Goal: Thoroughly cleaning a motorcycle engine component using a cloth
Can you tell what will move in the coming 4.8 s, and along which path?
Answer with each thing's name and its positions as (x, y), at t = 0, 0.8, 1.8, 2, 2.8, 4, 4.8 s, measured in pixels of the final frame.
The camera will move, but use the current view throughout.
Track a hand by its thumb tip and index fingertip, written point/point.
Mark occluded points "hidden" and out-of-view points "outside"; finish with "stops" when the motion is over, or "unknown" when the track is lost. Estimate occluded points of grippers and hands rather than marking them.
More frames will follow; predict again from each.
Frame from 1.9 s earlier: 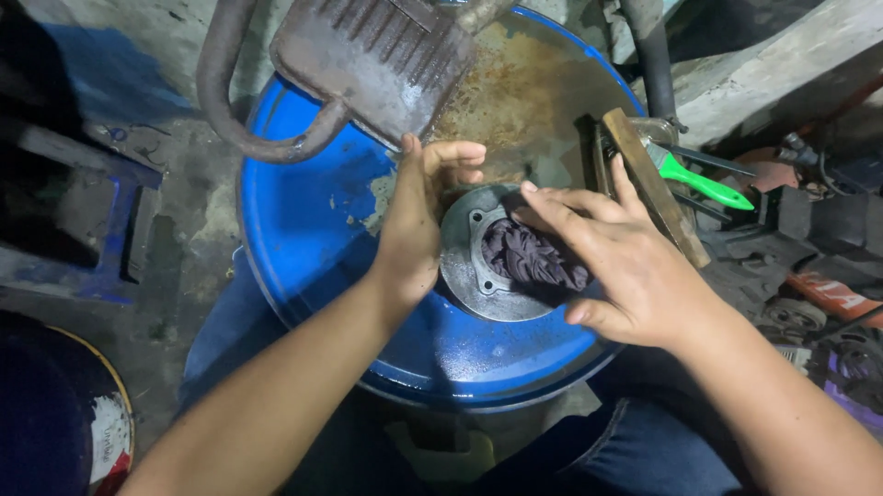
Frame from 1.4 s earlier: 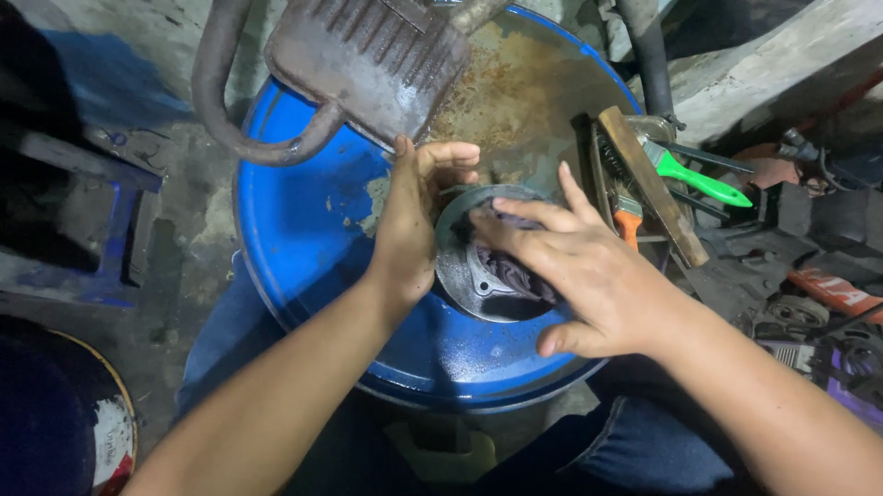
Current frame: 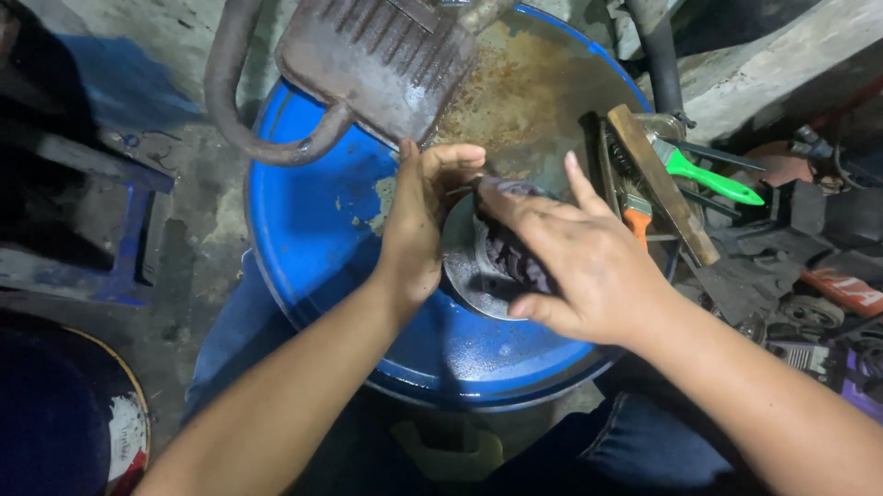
dark purple cloth: (516, 245) (517, 231) (527, 234) (497, 242) (522, 220) (507, 243) (512, 259)
left hand: (401, 145)/(479, 156) (406, 146)/(493, 160) (412, 149)/(493, 162) (410, 149)/(491, 162) (411, 150)/(495, 165) (413, 153)/(496, 166) (419, 153)/(498, 167)
right hand: (515, 318)/(490, 198) (515, 355)/(473, 250) (508, 304)/(491, 190) (504, 393)/(455, 273) (527, 341)/(475, 218) (492, 351)/(466, 252) (487, 324)/(474, 241)

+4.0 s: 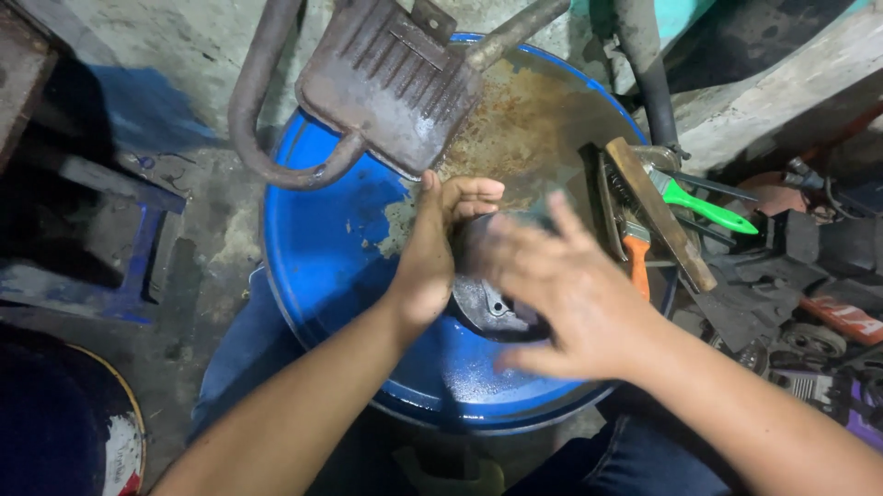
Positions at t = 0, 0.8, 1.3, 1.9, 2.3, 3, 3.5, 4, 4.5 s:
dark purple cloth: (508, 262) (513, 276) (495, 278) (507, 279) (514, 286) (493, 290) (524, 280) (515, 265) (510, 279)
right hand: (493, 366)/(469, 270) (489, 338)/(476, 260) (511, 396)/(479, 293) (486, 356)/(479, 260) (489, 349)/(474, 264) (513, 382)/(484, 308) (506, 350)/(485, 248) (501, 311)/(494, 231) (489, 358)/(476, 259)

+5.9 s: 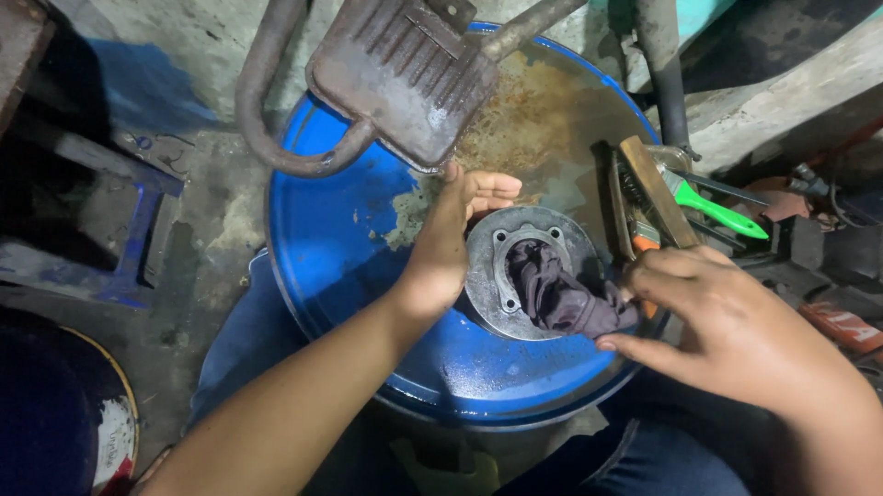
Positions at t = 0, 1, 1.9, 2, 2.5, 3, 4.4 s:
dark purple cloth: (563, 292) (580, 272) (570, 258) (570, 259) (575, 260) (578, 260) (580, 246)
left hand: (449, 165)/(518, 188) (494, 178)/(521, 190) (543, 267)/(544, 254) (548, 281)/(550, 263) (565, 284)/(565, 287) (558, 284)/(560, 280) (566, 298)/(567, 279)
right hand: (605, 351)/(635, 319) (642, 234)/(636, 225) (598, 287)/(592, 250) (598, 285)/(593, 253) (589, 294)/(582, 266) (590, 297)/(581, 275) (597, 285)/(606, 281)

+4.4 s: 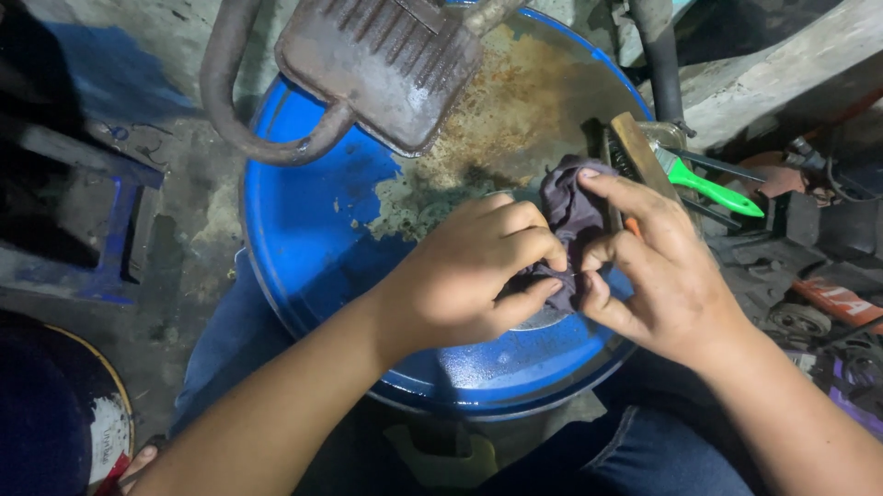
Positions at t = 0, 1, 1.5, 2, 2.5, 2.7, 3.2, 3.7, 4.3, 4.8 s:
dark purple cloth: (568, 231) (553, 252) (553, 252) (552, 252) (558, 243) (566, 234) (559, 237) (552, 239) (517, 235) (497, 256)
left hand: (554, 286)/(554, 267) (509, 211)/(507, 201) (433, 163)/(400, 176) (455, 184)/(459, 148) (472, 190)/(474, 183) (473, 192)/(474, 187) (440, 141)/(477, 104) (488, 182)/(500, 170) (463, 159)/(482, 124) (481, 177)/(500, 159)
right hand: (586, 272)/(596, 268) (607, 224)/(602, 188) (604, 223)/(589, 186) (587, 233)/(580, 220) (609, 207)/(611, 208) (626, 201)/(628, 205) (612, 201)/(616, 199) (595, 212)/(602, 208) (518, 259)/(517, 222) (486, 319)/(466, 259)

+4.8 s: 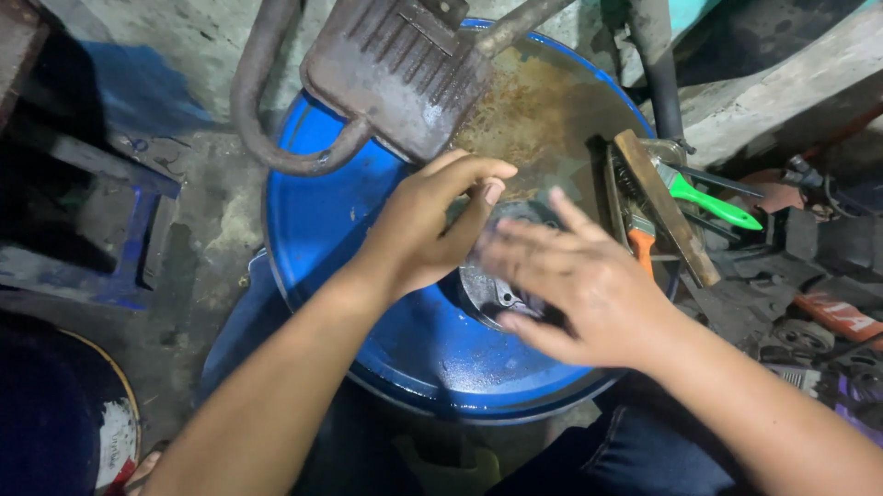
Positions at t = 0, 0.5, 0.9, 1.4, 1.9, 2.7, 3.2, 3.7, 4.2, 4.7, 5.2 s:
dark purple cloth: (508, 262) (504, 292) (501, 288) (521, 268) (519, 264) (517, 266) (510, 272) (512, 272) (529, 259) (532, 271) (515, 277)
left hand: (494, 187)/(511, 172) (491, 192)/(513, 188) (491, 195)/(512, 188) (497, 195)/(514, 190) (497, 195)/(511, 188) (495, 193)/(512, 188) (486, 180)/(507, 171) stops
right hand: (498, 321)/(478, 265) (526, 373)/(492, 329) (520, 371)/(484, 302) (493, 324)/(497, 227) (485, 364)/(486, 244) (484, 352)/(487, 244) (499, 379)/(471, 282) (511, 367)/(487, 296) (513, 304)/(494, 236) (513, 339)/(493, 249) (517, 384)/(483, 301)

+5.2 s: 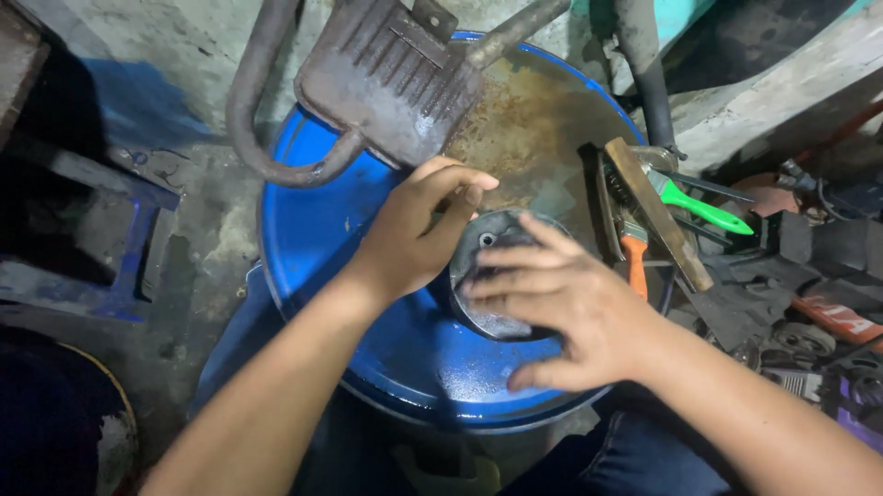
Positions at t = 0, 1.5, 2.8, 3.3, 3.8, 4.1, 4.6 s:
dark purple cloth: (505, 284) (517, 287) (501, 277) (507, 273) (518, 268) (511, 260) (497, 254)
right hand: (508, 391)/(474, 308) (501, 367)/(474, 296) (493, 384)/(466, 301) (493, 308)/(475, 284) (506, 282)/(488, 248) (504, 271)/(490, 238) (489, 270)/(486, 252)

